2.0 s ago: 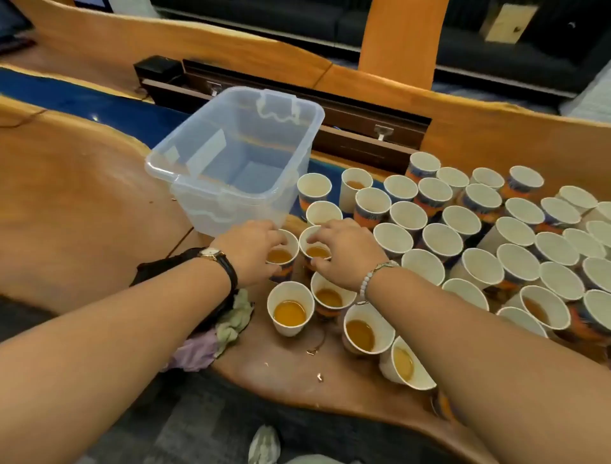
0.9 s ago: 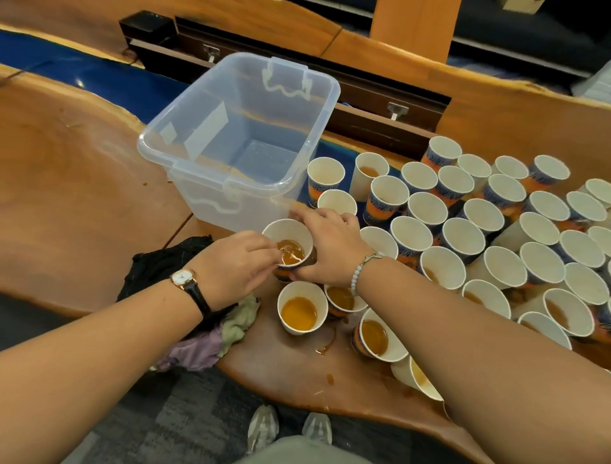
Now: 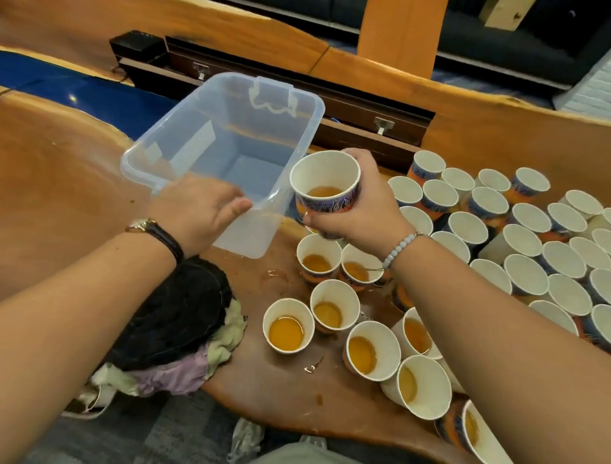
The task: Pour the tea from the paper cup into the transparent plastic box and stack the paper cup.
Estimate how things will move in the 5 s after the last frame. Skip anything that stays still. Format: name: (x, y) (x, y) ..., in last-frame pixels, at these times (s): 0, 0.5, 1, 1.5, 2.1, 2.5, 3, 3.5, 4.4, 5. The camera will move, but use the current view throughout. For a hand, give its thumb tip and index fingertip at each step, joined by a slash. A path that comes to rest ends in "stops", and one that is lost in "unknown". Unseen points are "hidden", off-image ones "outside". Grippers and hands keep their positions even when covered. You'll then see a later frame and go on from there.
transparent plastic box: (227, 161) (223, 167) (221, 165) (220, 163) (219, 164) (220, 165) (209, 160) (209, 158) (224, 155) (226, 154)
blue and orange paper cup: (326, 185) (305, 161) (296, 156) (295, 158) (282, 159) (311, 204) (277, 255) (271, 268) (278, 276) (278, 276)
blue and orange paper cup: (311, 193) (311, 193) (311, 193) (311, 193) (311, 193) (311, 193) (311, 193) (311, 193) (317, 193) (342, 118)
left hand: (256, 195)/(242, 195) (240, 213)/(228, 227) (236, 201)/(245, 207) (237, 201)/(241, 213) (237, 202)/(242, 208) (238, 202)/(244, 195) (227, 190)/(231, 187) (223, 190)/(239, 190) (237, 197)/(243, 190) (241, 194)/(247, 187)
right hand: (301, 214)/(333, 151) (287, 194)/(315, 130) (287, 189)/(298, 124) (295, 185)/(295, 121) (282, 186)/(287, 124) (291, 226)/(330, 161) (269, 274)/(284, 215) (266, 291)/(277, 236) (300, 207)/(318, 176) (317, 122)/(363, 77)

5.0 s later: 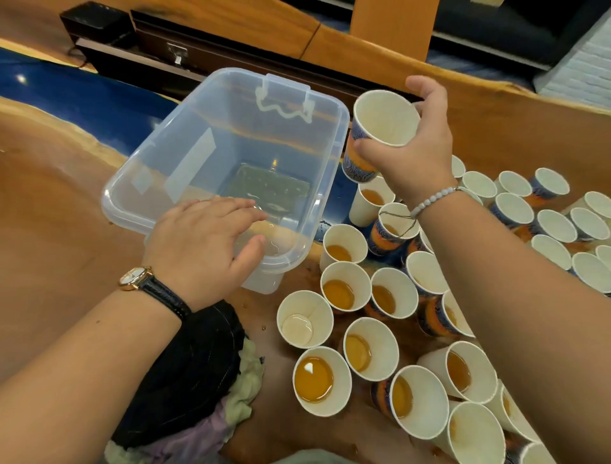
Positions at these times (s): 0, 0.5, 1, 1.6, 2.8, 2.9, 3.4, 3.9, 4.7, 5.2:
blue and orange paper cup: (379, 133) (322, 158) (314, 173) (347, 256) (303, 341) stops
white paper cup: (343, 246) (343, 246) (343, 246) hidden (337, 242) (337, 241) (352, 198) (326, 180) (311, 172) (312, 168)
left hand: (261, 233)/(262, 216) (262, 231)/(262, 217) (263, 230)/(262, 216) (256, 206)/(245, 173) (258, 207)/(242, 178) stops
right hand: (350, 139)/(406, 82) (317, 177)/(302, 124) (320, 170)/(290, 133) (315, 259)/(354, 191) (316, 254)/(338, 224) (322, 257)/(338, 228) (341, 199)/(357, 152) (296, 183)/(337, 102) (311, 191)/(286, 104) (311, 187)/(290, 103)

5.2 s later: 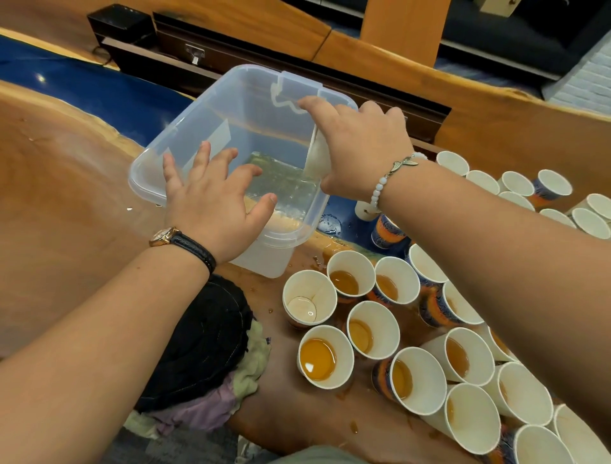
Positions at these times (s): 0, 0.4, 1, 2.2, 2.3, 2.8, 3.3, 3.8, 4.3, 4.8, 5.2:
white paper cup: (323, 156) (337, 181) (312, 283) (310, 297) stops
blue and orange paper cup: (350, 276) (350, 276) (350, 276) (345, 272) (347, 267) (360, 179) (333, 159) (308, 158) (302, 161) (323, 166) (337, 246)
left hand: (271, 190)/(257, 168) (270, 192)/(256, 168) (269, 193)/(255, 169) (274, 194)/(258, 169) (272, 194)/(258, 169) (273, 194)/(258, 168) (265, 184)/(258, 168) (258, 188)/(257, 166) (255, 190)/(257, 167) stops
right hand: (321, 174)/(304, 95) (313, 206)/(350, 114) (298, 309)/(313, 241) (335, 295)/(322, 250) (334, 288)/(326, 243) (341, 188)/(362, 107) (302, 167)/(331, 117) (284, 176)/(301, 125) (285, 177)/(298, 134) (297, 178)/(318, 117) (319, 261)/(348, 211)

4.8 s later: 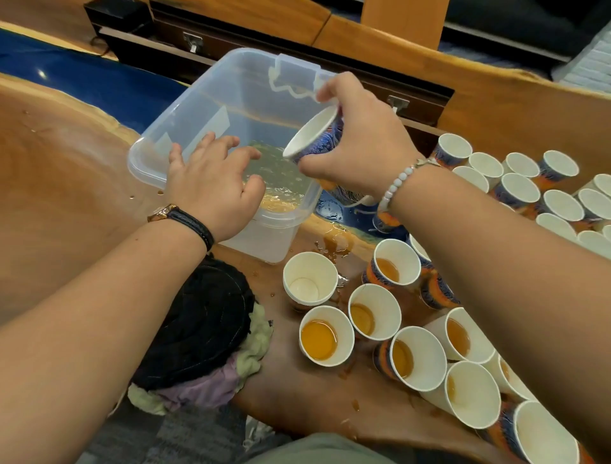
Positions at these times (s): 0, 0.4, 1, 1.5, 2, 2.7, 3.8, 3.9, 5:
blue and orange paper cup: (320, 144) (335, 225) (312, 274) (312, 274) (312, 274) (312, 274) (312, 274) (312, 274) hidden
blue and orange paper cup: (393, 265) (393, 265) (393, 265) (377, 260) (381, 177) (373, 154) (386, 182) (386, 207) (313, 273)
left hand: (254, 173)/(257, 151) (251, 173)/(258, 155) (251, 173)/(255, 153) (251, 174)/(256, 154) (264, 181)/(274, 158) (293, 178)/(297, 154) (291, 181)/(296, 157) (291, 180)/(296, 157) (362, 156)/(349, 131)
right hand: (294, 157)/(314, 94) (317, 239)/(346, 190) (361, 261)/(358, 218) (377, 274)/(365, 227) (374, 183)/(378, 136) (330, 148)/(341, 88) (363, 191)/(390, 126) (370, 224)/(388, 157) (396, 177)/(414, 147)

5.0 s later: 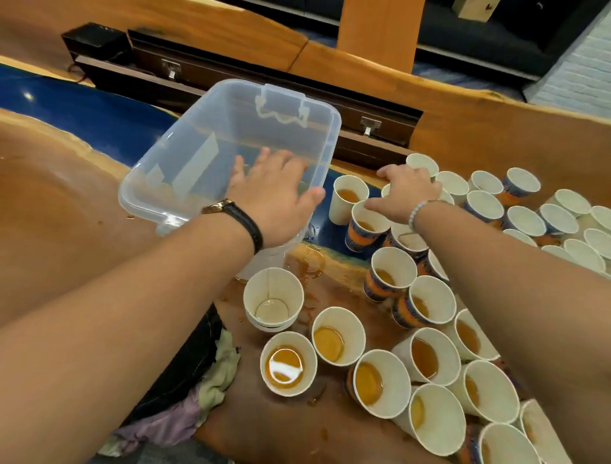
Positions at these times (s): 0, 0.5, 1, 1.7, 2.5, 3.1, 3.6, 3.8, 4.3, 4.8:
white paper cup: (347, 198) (347, 193) (350, 178) (324, 110) (207, 152) (216, 182) (277, 179) (298, 197) (280, 285) (276, 295)
left hand: (318, 182)/(307, 158) (328, 196)/(321, 164) (328, 198)/(321, 164) (342, 162)/(302, 82) (209, 188)/(196, 130) (196, 203)/(200, 160) (304, 219)/(269, 153) (317, 249)/(295, 167) (252, 197)/(245, 178) (255, 202)/(243, 177)
right hand: (361, 198)/(379, 169) (326, 202)/(342, 170) (343, 184)/(350, 161) (312, 102)/(299, 51) (301, 180)/(312, 156) (302, 181)/(312, 156) (270, 168)/(284, 123) (274, 208)/(289, 137) (259, 309)/(257, 238) (332, 211)/(343, 185)

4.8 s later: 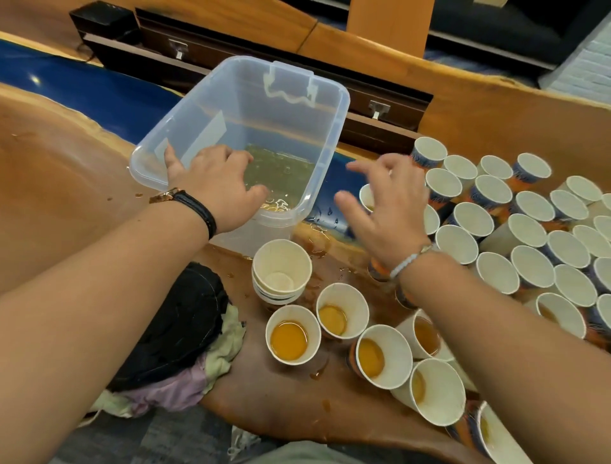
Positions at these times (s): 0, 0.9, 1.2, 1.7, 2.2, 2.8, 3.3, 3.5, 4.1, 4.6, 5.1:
blue and orange paper cup: (370, 200) (367, 198) (370, 128) (266, 98) (227, 125) (224, 146) (287, 144) (323, 165) (324, 241) (323, 260) (323, 260)
left hand: (261, 176)/(249, 152) (302, 167)/(289, 151) (310, 165)/(295, 120) (302, 147)/(270, 89) (236, 166)/(215, 99) (216, 168)/(215, 122) (305, 179)/(282, 124) (351, 211)/(321, 137) (288, 176)/(275, 160) (289, 173)/(276, 157) (296, 333)/(258, 274)
right hand: (338, 184)/(350, 159) (360, 208)/(361, 172) (370, 140)/(364, 87) (274, 79)/(299, 39) (306, 166)/(320, 140) (306, 166)/(321, 138) (307, 91)/(315, 81) (303, 157)/(308, 94) (309, 260)/(317, 214) (335, 153)/(336, 133) (293, 184)/(292, 178)

